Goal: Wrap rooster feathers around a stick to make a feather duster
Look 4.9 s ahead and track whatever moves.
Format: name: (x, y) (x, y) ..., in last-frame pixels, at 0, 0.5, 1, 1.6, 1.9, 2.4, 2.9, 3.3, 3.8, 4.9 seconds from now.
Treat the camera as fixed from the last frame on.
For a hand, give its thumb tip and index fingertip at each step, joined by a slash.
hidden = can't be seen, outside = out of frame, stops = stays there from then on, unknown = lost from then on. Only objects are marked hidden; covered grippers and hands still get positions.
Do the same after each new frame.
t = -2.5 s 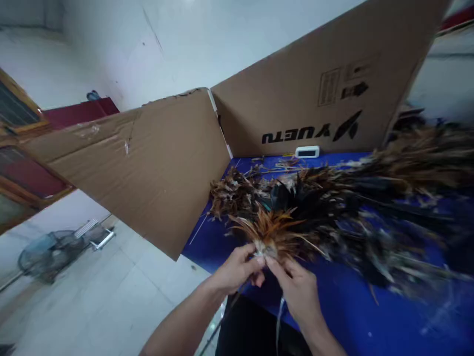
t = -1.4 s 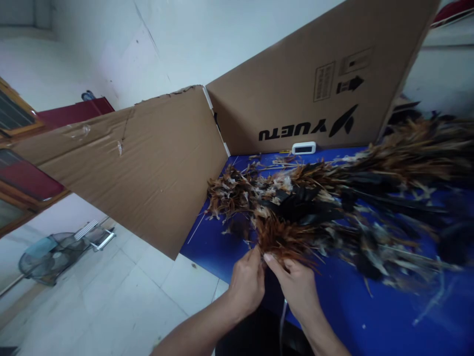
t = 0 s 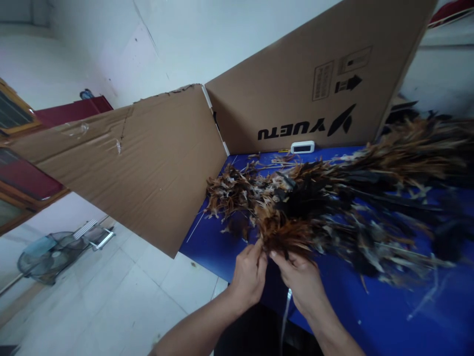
feather duster on a stick: (284, 234) (289, 229) (298, 227) (304, 227) (303, 231) (303, 235) (311, 236) (308, 233) (310, 232) (287, 228)
white binding string: (287, 311) (286, 312) (288, 311) (299, 313) (308, 318) (300, 315) (300, 317) (298, 315) (295, 311) (288, 311)
left hand: (263, 253)/(268, 240) (267, 252)/(273, 241) (272, 252)/(276, 241) (288, 248)/(285, 263) (281, 251)/(286, 256) (280, 255)/(282, 243) (280, 257)/(284, 238) (280, 260)/(284, 240) (296, 253)/(300, 257) (269, 252)/(270, 241)
right hand: (272, 249)/(269, 247) (274, 251)/(272, 250) (278, 249)/(279, 242) (288, 253)/(285, 251) (288, 251)/(288, 244) (287, 251)/(285, 247) (288, 249)/(285, 251) (290, 249)/(286, 248) (296, 249)/(291, 257) (275, 250)/(275, 245)

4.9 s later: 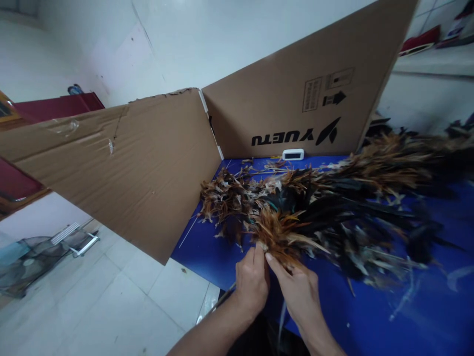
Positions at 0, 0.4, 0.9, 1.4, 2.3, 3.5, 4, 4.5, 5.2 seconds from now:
feather duster on a stick: (280, 232) (277, 230) (275, 233) (275, 230) (266, 234) (257, 226) (271, 303) (233, 238) (223, 235)
white binding string: (282, 316) (281, 310) (283, 316) (280, 311) (290, 320) (258, 264) hidden hidden (237, 271)
left hand: (263, 257)/(264, 246) (260, 254)/(270, 261) (264, 254)/(271, 267) (265, 252)/(270, 257) (256, 252)/(259, 267) (229, 252)/(234, 235) (229, 291)/(236, 277) (205, 258)/(213, 252) (216, 256)/(221, 269)
right hand: (269, 255)/(268, 250) (269, 254)/(266, 253) (269, 255)/(269, 260) (269, 254)/(271, 255) (262, 257)/(258, 255) (293, 284)/(272, 274) unknown

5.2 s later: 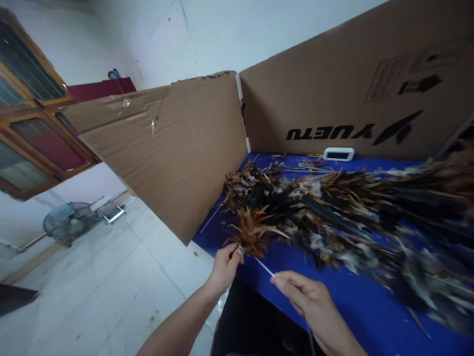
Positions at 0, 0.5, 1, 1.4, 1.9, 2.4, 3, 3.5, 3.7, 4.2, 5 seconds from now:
feather duster on a stick: (250, 229) (244, 231) (232, 221) (213, 226) (229, 224) (261, 228) (268, 230) (269, 231) (260, 231) (255, 231) (237, 232)
white binding string: (265, 268) (261, 273) (254, 272) (229, 269) (239, 270) (264, 284) (264, 286) (264, 287) (270, 281) (265, 273) (244, 279)
small feather with white fluff: hidden hidden hidden hidden (256, 237) (259, 259) (271, 258) (272, 256) hidden hidden hidden
left hand: (242, 248)/(245, 261) (239, 248)/(242, 256) (226, 240)/(230, 247) (210, 242)/(213, 250) (225, 239)/(230, 248) (256, 246)/(254, 257) (260, 254)/(265, 262) (261, 254)/(265, 261) (257, 252)/(255, 260) (252, 252)/(249, 259) (233, 251)/(233, 260)
right hand: (275, 278)/(272, 286) (278, 288)/(270, 292) (285, 289)/(274, 288) (255, 231)/(251, 229) (258, 239)/(257, 244) (264, 257)/(250, 258) (267, 256)/(259, 255) (266, 255)/(262, 251) (272, 256)/(273, 247) (265, 276)/(262, 273) (287, 248)/(279, 248)

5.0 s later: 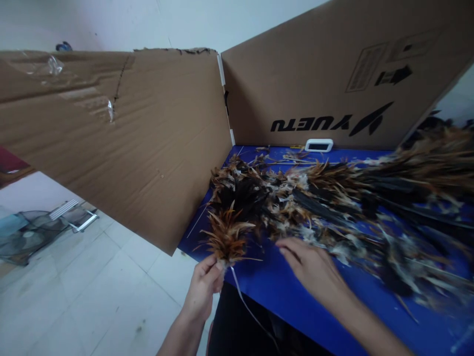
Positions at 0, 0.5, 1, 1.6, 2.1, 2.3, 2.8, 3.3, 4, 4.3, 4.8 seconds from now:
feather duster on a stick: (228, 237) (227, 236) (239, 232) (260, 233) (263, 233) (263, 232) (245, 239) (205, 231) (222, 230) (244, 230) (249, 233)
white binding string: (240, 293) (240, 290) (246, 290) (260, 298) (262, 303) (262, 305) (249, 295) (218, 288) (229, 287) (247, 288) (251, 291)
slender brown feather: hidden (280, 216) (274, 234) (262, 265) (255, 263) hidden hidden hidden hidden hidden hidden
small orange-brown feather: hidden hidden hidden hidden hidden hidden hidden (256, 216) (258, 225) (259, 248) (260, 253)
left hand: (225, 261)/(225, 270) (225, 260)/(226, 269) (237, 255)/(241, 263) (250, 266)/(257, 263) (253, 269)/(261, 270) (255, 268)/(262, 269) (240, 260)/(242, 270) (206, 258)/(208, 263) (222, 256)/(219, 265) (243, 256)/(244, 263) (246, 258)/(247, 266)
right hand: (281, 249)/(272, 248) (287, 221)/(283, 221) unknown

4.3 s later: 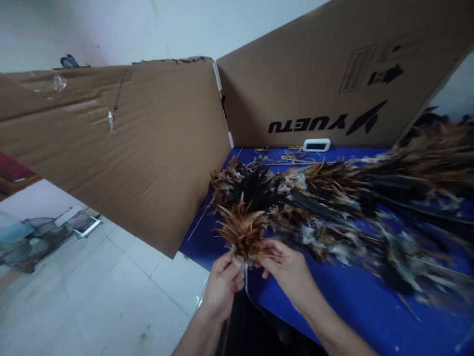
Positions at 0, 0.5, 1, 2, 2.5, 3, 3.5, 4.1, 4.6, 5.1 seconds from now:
feather duster on a stick: (243, 231) (248, 234) (249, 236) (212, 236) (178, 235) (218, 227) (230, 234) (230, 236) (218, 235) (200, 229)
white binding string: (247, 289) (251, 292) (251, 293) (220, 293) (198, 289) (224, 282) (235, 290) (236, 294) (230, 286) (215, 278)
small brown feather: hidden hidden hidden hidden (221, 203) (245, 229) (248, 245) (248, 249) hidden hidden
left hand: (242, 257)/(244, 264) (244, 259)/(247, 267) (246, 261)/(250, 264) (211, 262)/(215, 272) (183, 265)/(186, 262) (216, 252)/(218, 262) (229, 258)/(233, 267) (229, 262)/(234, 271) (219, 261)/(222, 275) (202, 256)/(200, 269)
right hand: (254, 254)/(256, 248) (253, 256)/(252, 259) (253, 258)/(252, 255) (241, 219)/(235, 218) (225, 208)/(223, 208) (235, 233)/(239, 234) (232, 250)/(238, 257) (234, 254)/(237, 262) (222, 251)/(220, 258) (235, 216)/(230, 218)

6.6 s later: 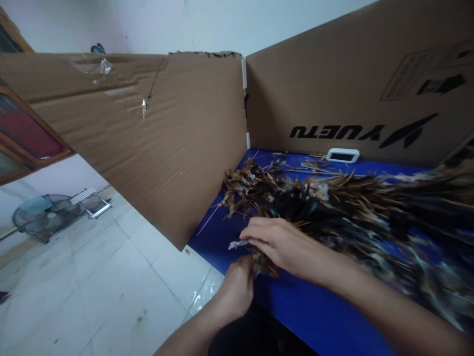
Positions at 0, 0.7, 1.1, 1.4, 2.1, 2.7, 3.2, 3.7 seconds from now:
feather duster on a stick: (267, 261) (290, 274) (289, 273) (288, 272) (287, 266) (291, 271) stops
brown feather with white base: (241, 245) (263, 258) hidden hidden hidden hidden (265, 259) hidden
left hand: (253, 266)/(260, 272) (266, 278)/(276, 278) (264, 277)/(272, 281) (263, 276)/(272, 274) (254, 277)/(264, 266) (252, 281)/(265, 267) (253, 283)/(264, 262) (252, 280)/(263, 260)
right hand: (253, 237)/(245, 243) (273, 254)/(262, 257) (273, 250)/(265, 253) (271, 252)/(263, 253) (270, 253)/(262, 258) (275, 257)/(265, 262) (278, 258)/(271, 256) (276, 260)/(273, 261)

